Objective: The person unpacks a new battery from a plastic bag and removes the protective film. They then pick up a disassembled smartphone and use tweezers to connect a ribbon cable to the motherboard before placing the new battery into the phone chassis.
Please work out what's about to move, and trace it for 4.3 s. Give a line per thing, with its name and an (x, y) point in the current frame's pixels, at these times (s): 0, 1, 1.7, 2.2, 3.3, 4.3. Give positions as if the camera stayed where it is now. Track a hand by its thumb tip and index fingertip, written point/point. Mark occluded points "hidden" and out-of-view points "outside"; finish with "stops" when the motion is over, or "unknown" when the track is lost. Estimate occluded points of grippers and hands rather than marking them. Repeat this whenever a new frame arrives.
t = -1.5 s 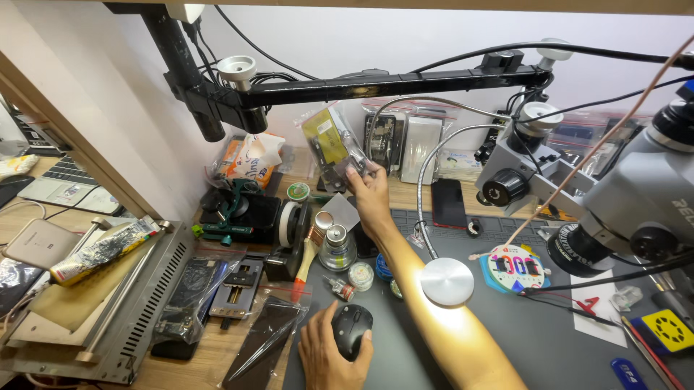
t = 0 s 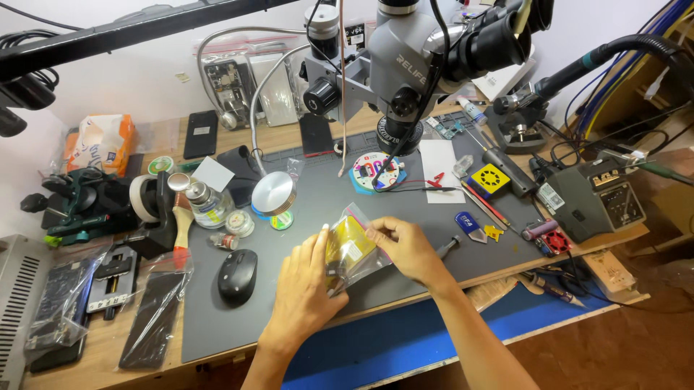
clear plastic zip bag with yellow phone cover: (352, 249) (341, 249) (342, 259) (323, 271) (322, 269) (320, 265)
silver phone chassis: hidden hidden hidden (334, 277) (332, 273) (357, 218)
left hand: (339, 292)/(326, 230) (337, 282)/(327, 235) (330, 290)/(322, 239) (313, 260)/(348, 265) (323, 253)/(334, 268) (333, 256)/(338, 232)
right hand: (368, 231)/(365, 234) (368, 238)/(376, 249) (369, 237)/(369, 222) (362, 231)/(361, 231) (350, 213)/(349, 216) (381, 198)/(368, 195)

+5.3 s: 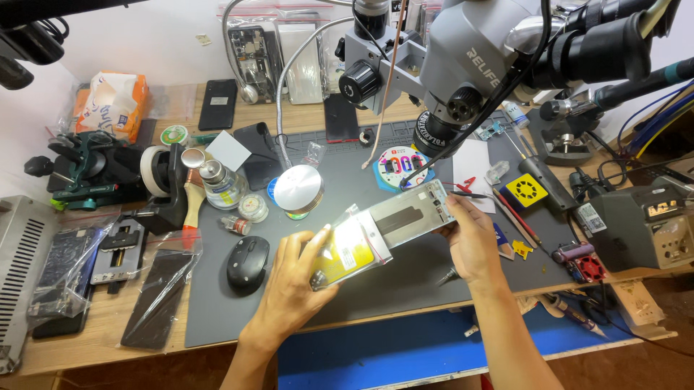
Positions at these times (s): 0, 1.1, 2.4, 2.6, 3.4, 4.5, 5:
clear plastic zip bag with yellow phone cover: (345, 251) (315, 265) (307, 244) (298, 244) (306, 242) stops
silver phone chassis: (410, 214) (393, 252) (379, 258) stops
blue and white spare part packet: hidden (325, 245) (341, 213) (338, 212) (366, 201) (370, 203) (359, 202)
phone motherboard: hidden hidden (300, 264) (296, 256) (306, 251) (311, 248) (328, 233)
left hand: (333, 281)/(327, 228) (300, 245)/(339, 251) (233, 226)/(298, 225) (288, 247)/(290, 232) (296, 257)/(283, 223) (287, 247)/(290, 220) (275, 251)/(281, 225)
right hand: (450, 200)/(443, 196) (424, 230)/(423, 219) (362, 196)/(364, 202) (355, 203)/(350, 206) (323, 240)/(313, 240) (325, 241)/(315, 243) (345, 207)/(338, 219)

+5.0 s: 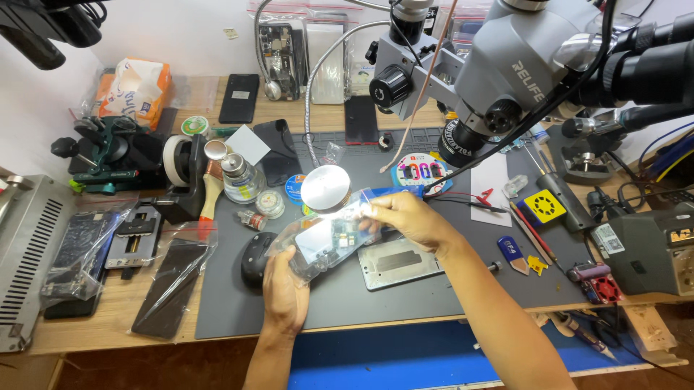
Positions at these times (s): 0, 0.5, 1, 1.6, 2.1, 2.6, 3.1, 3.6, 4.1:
clear plastic zip bag with yellow phone cover: (323, 241) (315, 245) (312, 245) (314, 244) (309, 253) (320, 251) (314, 249) (317, 247) (337, 258)
blue and white spare part packet: (380, 206) (386, 218) (389, 211) (390, 213) (368, 233) (356, 236) (364, 229) (349, 236) hidden
phone motherboard: (347, 235) (375, 200) (407, 255) (399, 260) stops
left hand: (293, 248)/(299, 223) (283, 256)/(287, 229) (280, 256)/(283, 230) (286, 260)/(288, 231) (281, 265)/(285, 239) (311, 275)/(303, 239) (304, 263)/(297, 237) (304, 259)/(301, 239) (331, 282)/(322, 265)
right hand: (365, 210)/(357, 221) (400, 183)/(384, 184) (418, 237)/(404, 242) (414, 223)/(425, 203) (410, 219)/(409, 211) (390, 214)/(401, 234) (401, 202)/(394, 212) (384, 214)/(372, 213) (390, 218)/(353, 221)

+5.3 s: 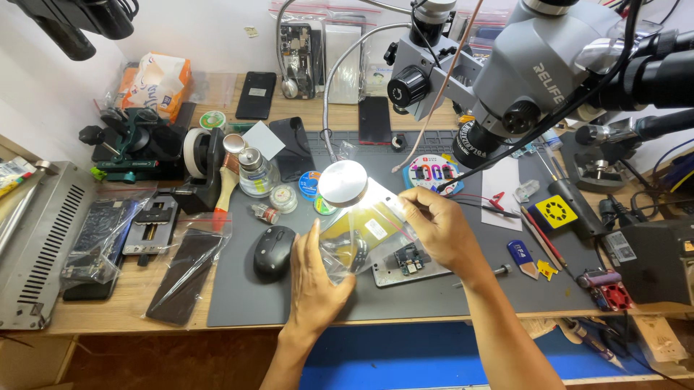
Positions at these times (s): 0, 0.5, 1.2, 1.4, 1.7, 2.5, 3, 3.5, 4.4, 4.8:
clear plastic zip bag with yellow phone cover: (352, 233) (348, 236) (349, 232) (348, 234) (335, 243) (331, 252) (316, 240) (362, 251) (358, 246) (349, 257)
blue and white spare part packet: (380, 202) (378, 196) (377, 196) (374, 199) (346, 228) (411, 204) (404, 212) (402, 203) stops
black and orange ribbon cable: hidden hidden (366, 245) (407, 187) (405, 197) (375, 223) stops
left hand: (347, 274)/(314, 223) (342, 263)/(315, 226) (337, 268)/(312, 225) (335, 267)/(305, 225) (313, 266)/(339, 241) (311, 270)/(340, 265) (309, 262)/(315, 232) (340, 294)/(338, 243) (341, 280)/(320, 234) (335, 283)/(316, 245)
right hand: (401, 202)/(397, 217) (390, 227)/(394, 221) (382, 243)/(371, 234) (434, 192)/(422, 174) (416, 211)/(414, 209) (457, 215)/(462, 217) (443, 241)/(431, 239) (417, 256)/(411, 230) (381, 278)/(366, 267) (368, 295)/(361, 291)

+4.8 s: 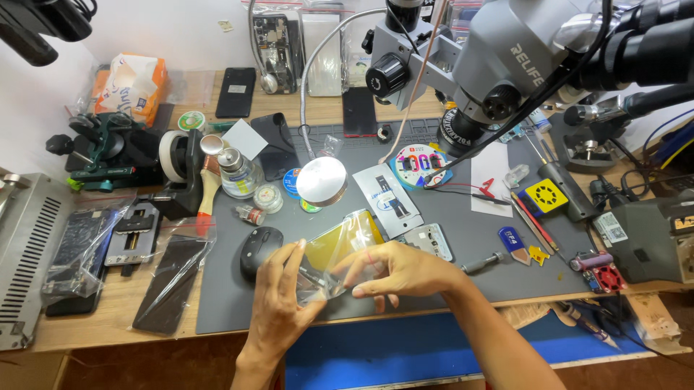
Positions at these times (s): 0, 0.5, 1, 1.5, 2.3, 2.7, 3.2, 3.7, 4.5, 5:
clear plastic zip bag with yellow phone cover: (336, 256) (325, 268) (314, 264) (285, 253) (278, 267) stops
black and orange ribbon cable: (361, 219) (361, 219) (361, 219) (361, 219) (361, 219) (361, 219) (357, 236) (356, 234) (348, 273) (355, 273)
black and silver ribbon cable: hidden hidden (339, 238) (388, 214) (335, 240) (325, 242) (336, 239) (340, 236) (351, 269) (358, 287)
black computer mouse: (259, 251) (259, 251) (259, 251) (239, 246) stops
left hand: (323, 282)/(300, 246) (306, 293)/(290, 259) (300, 295)/(282, 255) (281, 283)/(248, 251) (327, 265)/(330, 243) (324, 239)/(331, 221) (330, 237)/(346, 219) (348, 231)/(346, 210) (318, 239)/(322, 221) (347, 269)/(344, 252)
right hand: (356, 294)/(349, 290) (341, 313)/(321, 301) (354, 248)/(345, 243) (417, 233)/(402, 221) (366, 275)/(350, 255) (369, 230)/(357, 206) (374, 238)/(374, 233) (368, 241)/(366, 233) (354, 279)/(346, 261) (363, 267)/(358, 260)

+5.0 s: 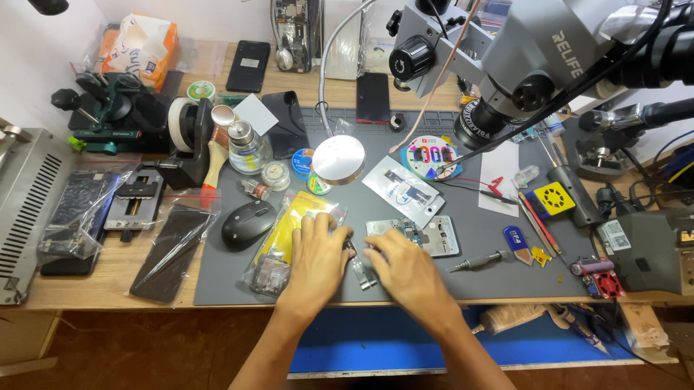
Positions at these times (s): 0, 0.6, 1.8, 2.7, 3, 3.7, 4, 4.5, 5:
black and orange ribbon cable: (360, 256) (370, 257) (385, 244) (423, 201) (418, 198) (413, 188) (407, 186) stops
black and silver ribbon cable: (361, 271) hidden (353, 223) (356, 218) (351, 215) stops
left hand: (351, 252)/(348, 235) (368, 242)/(362, 214) (348, 215)/(354, 202) (346, 215)/(355, 198) (333, 209)/(349, 193) (314, 202)/(349, 192) stops
right hand: (368, 251)/(363, 244) (365, 257)/(365, 262) (388, 238)/(381, 233) (439, 187)/(431, 176) (431, 201)/(430, 189) (429, 201)/(428, 194) (416, 197)/(415, 195) (487, 227)/(483, 222) (476, 271)/(469, 259)

